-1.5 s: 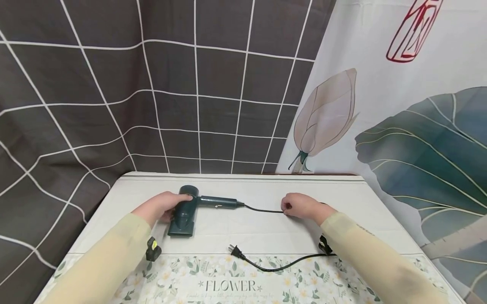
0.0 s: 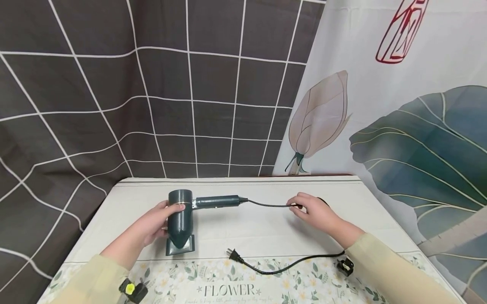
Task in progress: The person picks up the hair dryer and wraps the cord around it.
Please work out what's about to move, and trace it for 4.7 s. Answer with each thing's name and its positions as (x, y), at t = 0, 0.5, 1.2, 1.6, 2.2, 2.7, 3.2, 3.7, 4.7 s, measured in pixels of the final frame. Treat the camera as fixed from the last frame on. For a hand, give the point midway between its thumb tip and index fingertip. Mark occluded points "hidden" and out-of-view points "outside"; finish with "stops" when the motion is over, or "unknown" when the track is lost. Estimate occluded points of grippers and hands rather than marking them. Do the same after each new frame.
dark green hair dryer with black cord: (183, 213) (186, 213) (202, 223) (205, 227) (209, 231) (211, 229) (212, 222) (209, 218) (204, 220)
left hand: (182, 205) (185, 207) (202, 213) (206, 218) (209, 222) (210, 217) (210, 213) (207, 209) (202, 210)
right hand: (292, 208) (286, 220) (262, 226) (261, 221) (260, 223) (259, 215) (262, 214) (262, 219) (260, 223)

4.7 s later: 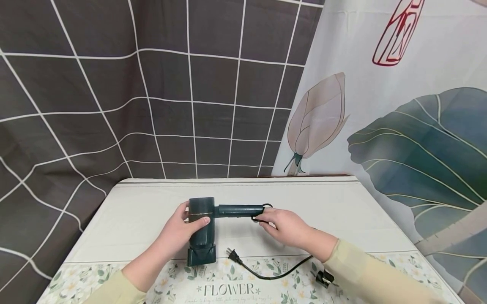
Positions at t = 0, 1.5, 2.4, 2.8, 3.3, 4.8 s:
dark green hair dryer with black cord: (204, 220) (207, 230) (208, 230) (208, 226) (209, 220) (203, 220)
left hand: (202, 209) (207, 218) (208, 217) (207, 215) (205, 211) (201, 211)
right hand: (259, 222) (263, 213) (259, 211) (260, 216) stops

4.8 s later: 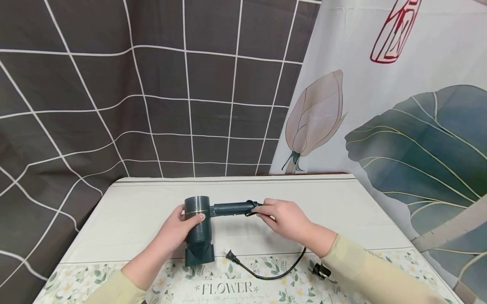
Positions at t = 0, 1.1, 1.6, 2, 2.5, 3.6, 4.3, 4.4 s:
dark green hair dryer with black cord: (201, 219) (202, 229) (201, 228) (203, 226) (207, 220) (202, 211) (204, 216) (205, 218)

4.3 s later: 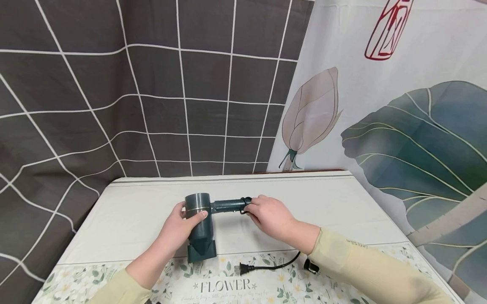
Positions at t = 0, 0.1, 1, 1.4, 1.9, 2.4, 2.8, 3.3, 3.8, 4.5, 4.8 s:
right hand: (249, 214) (249, 215) (253, 203) (255, 201) (256, 198) (251, 196) (247, 191) (243, 197) (242, 204) (241, 214) (239, 211)

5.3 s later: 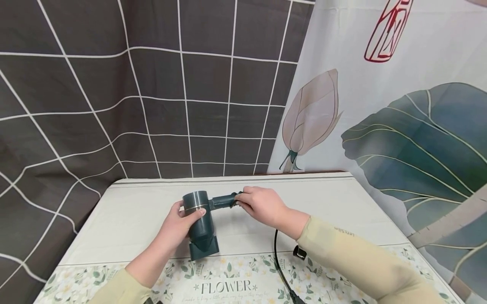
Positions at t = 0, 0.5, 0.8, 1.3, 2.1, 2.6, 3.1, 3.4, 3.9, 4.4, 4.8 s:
dark green hair dryer with black cord: (201, 213) (203, 217) (204, 220) (203, 222) (205, 228) (206, 222) (205, 216) (206, 213) (205, 211) (205, 214) (206, 218)
left hand: (197, 206) (201, 209) (202, 211) (203, 212) (206, 215) (205, 211) (202, 205) (201, 204) (199, 204) (201, 206) (204, 209)
right hand: (240, 204) (244, 203) (249, 204) (248, 205) (253, 190) (250, 194) (251, 212) (243, 221) (242, 227) (242, 215) (244, 208)

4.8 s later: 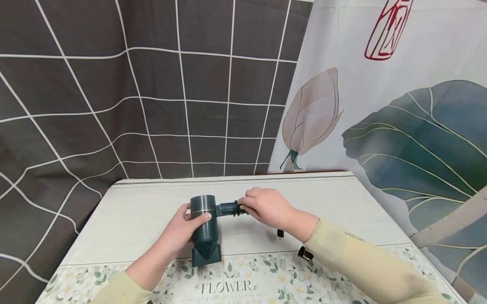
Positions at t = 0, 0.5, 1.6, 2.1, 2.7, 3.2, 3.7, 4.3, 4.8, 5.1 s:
dark green hair dryer with black cord: (206, 218) (209, 227) (209, 229) (214, 224) (215, 215) (212, 214) (212, 217) (212, 226) stops
left hand: (204, 209) (209, 216) (210, 217) (214, 213) (212, 207) (208, 207) (209, 210) (214, 216) stops
right hand: (243, 208) (247, 210) (253, 196) (249, 209) (243, 227) (245, 227) (245, 216) (244, 216) (246, 215) (244, 211)

